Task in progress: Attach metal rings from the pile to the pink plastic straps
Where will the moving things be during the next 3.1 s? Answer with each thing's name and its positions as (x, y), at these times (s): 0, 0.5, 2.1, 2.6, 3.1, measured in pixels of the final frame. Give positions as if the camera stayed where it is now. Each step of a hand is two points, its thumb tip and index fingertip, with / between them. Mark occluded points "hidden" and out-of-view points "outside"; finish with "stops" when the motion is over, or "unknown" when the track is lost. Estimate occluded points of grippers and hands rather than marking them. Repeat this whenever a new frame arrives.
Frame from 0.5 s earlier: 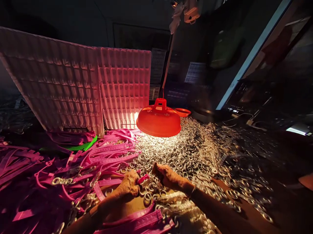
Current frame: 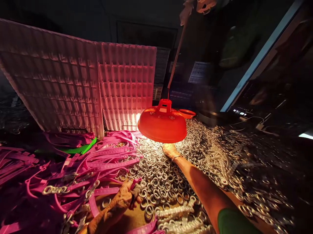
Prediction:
pink plastic strap: hidden (138, 185) (136, 182) (144, 185) (135, 210)
metal ring: hidden (160, 168) (153, 170) (151, 181) (150, 180)
right hand: (163, 144)/(162, 145) (159, 165)/(162, 173) (154, 166)/(155, 169) (151, 179)/(151, 181) (149, 178)/(152, 183)

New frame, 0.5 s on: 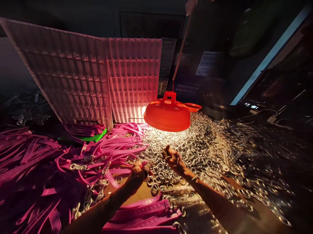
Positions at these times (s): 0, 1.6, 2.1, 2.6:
pink plastic strap: (145, 166) (143, 164) (150, 166) (143, 184)
metal ring: (164, 154) (158, 155) (157, 163) (155, 163)
left hand: (151, 164)/(151, 169) (146, 156)/(147, 166) unknown
right hand: (164, 151)/(166, 158) (159, 150)/(160, 154) (157, 161)/(156, 163) (155, 161)/(157, 165)

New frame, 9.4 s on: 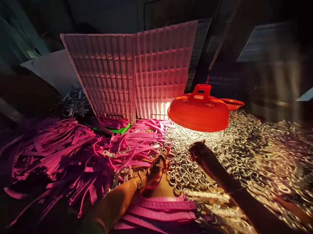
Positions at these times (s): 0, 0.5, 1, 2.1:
pink plastic strap: hidden (165, 179) (166, 186) (194, 233)
metal ring: (191, 150) (180, 158) (180, 162) hidden
right hand: (191, 147)/(193, 149) (179, 158)/(179, 160) (180, 159)/(182, 165) outside

